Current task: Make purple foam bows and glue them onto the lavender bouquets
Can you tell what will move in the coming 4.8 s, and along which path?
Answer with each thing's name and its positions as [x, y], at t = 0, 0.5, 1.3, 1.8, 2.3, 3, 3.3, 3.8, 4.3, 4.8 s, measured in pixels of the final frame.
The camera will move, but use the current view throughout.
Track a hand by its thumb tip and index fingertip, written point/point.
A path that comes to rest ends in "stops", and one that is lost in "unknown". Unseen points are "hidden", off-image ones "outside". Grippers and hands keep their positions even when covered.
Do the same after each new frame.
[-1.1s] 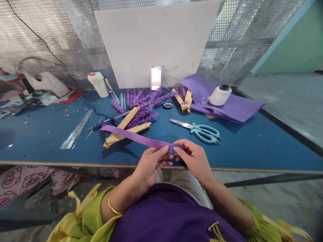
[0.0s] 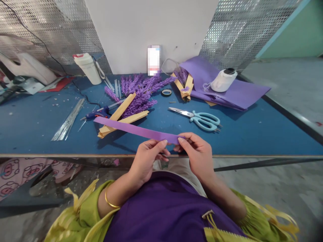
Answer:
long purple foam strip: [138, 130] [137, 138] [162, 157] [156, 159] [149, 164] [145, 163] [144, 164] [147, 164] [149, 164] [150, 163]
light blue scissors: [194, 116] [194, 116] [194, 116] [194, 117] [194, 117] [201, 119] [211, 125] [197, 149] [193, 147] [193, 146]
left hand: [170, 143]/[170, 149] [158, 145]/[157, 140] [172, 149]/[170, 153] [168, 143]/[168, 149] [163, 139]/[163, 143] [160, 135]/[160, 140] [160, 132]/[160, 137] [163, 132]/[163, 135] [164, 130]/[164, 135] [166, 129]/[166, 134]
right hand: [178, 138]/[177, 139] [188, 137]/[185, 136] [177, 143]/[176, 140] [194, 126]/[193, 120] [203, 124]/[202, 118] [210, 125]/[204, 120] [212, 133]/[211, 125] [198, 162]/[192, 149] [193, 161]/[187, 148] [194, 158]/[188, 148]

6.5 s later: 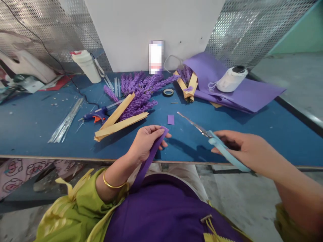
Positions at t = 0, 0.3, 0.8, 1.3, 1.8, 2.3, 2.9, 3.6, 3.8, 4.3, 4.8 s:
long purple foam strip: [144, 168] [147, 171] [160, 176] [221, 114] [229, 116] [221, 112] [211, 107] stops
small purple foam rectangle: [171, 120] [171, 120] [171, 120] [171, 120] [171, 120] [171, 120] [171, 120] [169, 112] [171, 115] [170, 120] [169, 124]
light blue scissors: hidden [211, 126] [212, 124] [212, 124] [212, 124] [239, 142] [221, 119] [213, 113] stops
left hand: [166, 129]/[168, 133] [169, 131]/[171, 131] [196, 130]/[197, 127] [191, 116]/[192, 117] [206, 120]/[201, 122] unknown

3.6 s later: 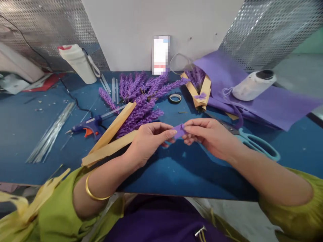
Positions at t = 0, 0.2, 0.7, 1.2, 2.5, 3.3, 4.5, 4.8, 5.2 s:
small purple foam rectangle: [179, 131] [181, 134] [179, 141] [178, 147] [184, 148] [181, 151] [183, 151] [186, 153] [184, 156]
left hand: [179, 130]/[178, 133] [182, 135]/[177, 137] [183, 138]/[182, 142] [183, 138]/[182, 145] [184, 137]/[182, 147] [180, 142]/[180, 146] [188, 142]/[182, 146] [190, 143]/[184, 147] [191, 147]/[184, 147]
right hand: [182, 127]/[181, 131] [184, 127]/[179, 132] [181, 135]/[180, 137] [184, 137]/[182, 139] [185, 139]/[185, 144] [184, 140]/[186, 145] [184, 141]/[186, 145] [185, 143]/[188, 147] [185, 145]/[190, 150]

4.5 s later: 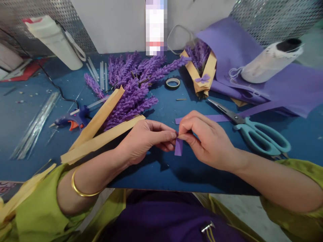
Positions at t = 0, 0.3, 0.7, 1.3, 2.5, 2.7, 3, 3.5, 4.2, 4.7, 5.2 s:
small purple foam rectangle: [179, 145] [182, 147] [179, 151] [174, 148] [177, 151] [176, 151] [175, 150] [175, 150] [173, 147] [177, 132] [175, 135]
left hand: [184, 135]/[177, 139] [186, 137]/[179, 140] [187, 141]/[179, 141] [183, 138]/[177, 141] [183, 140]/[177, 143] [183, 142]/[177, 142] [183, 142]/[177, 143] [183, 144]/[177, 143] [179, 135]/[176, 139] [181, 134]/[178, 133] [177, 135]/[174, 137]
right hand: [180, 133]/[182, 138] [181, 135]/[185, 140] [180, 138]/[186, 144] [183, 138]/[185, 144] [181, 140]/[182, 142] [178, 140]/[181, 142] [181, 141]/[182, 144] [180, 141]/[182, 145] [179, 138]/[181, 138] [184, 122]/[186, 125] [177, 130]/[183, 136]

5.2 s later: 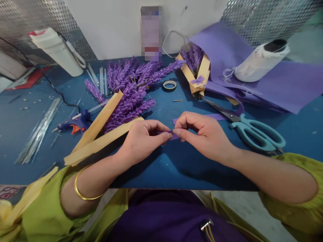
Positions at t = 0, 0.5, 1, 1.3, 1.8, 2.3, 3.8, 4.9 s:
right hand: [174, 129]/[180, 135] [174, 126]/[178, 130] [172, 135]/[171, 129] [174, 134]/[172, 130] [174, 132]/[172, 130] [175, 132]/[174, 132] [173, 135]/[170, 136] [176, 132]/[176, 136]

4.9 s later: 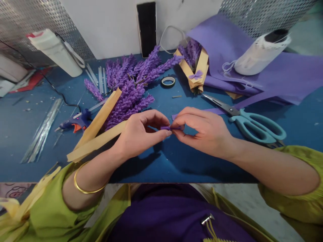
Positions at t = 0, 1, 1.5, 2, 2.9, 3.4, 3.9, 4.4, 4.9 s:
small purple foam rectangle: [169, 128] [170, 127] [164, 138] [105, 170] [28, 174] [29, 173] [20, 178] [8, 174] [13, 171]
blue hot glue gun: [77, 122] [77, 122] [77, 122] [77, 122] [73, 121] [66, 123] [40, 90] [28, 120] [44, 151]
left hand: [171, 132]/[170, 127] [169, 129]/[170, 132] [166, 139]/[163, 136] [99, 177]/[109, 170] [16, 180]/[33, 177] [17, 178]/[33, 176] [9, 182]/[26, 179] outside/[14, 174] outside/[16, 171]
right hand: [175, 127]/[174, 131] [174, 128]/[175, 131] [170, 135]/[168, 139] [115, 171]/[111, 166] [78, 127]/[88, 124] [76, 131]/[76, 126] [28, 91]/[36, 99] [10, 139]/[29, 136] [36, 173]/[44, 166]

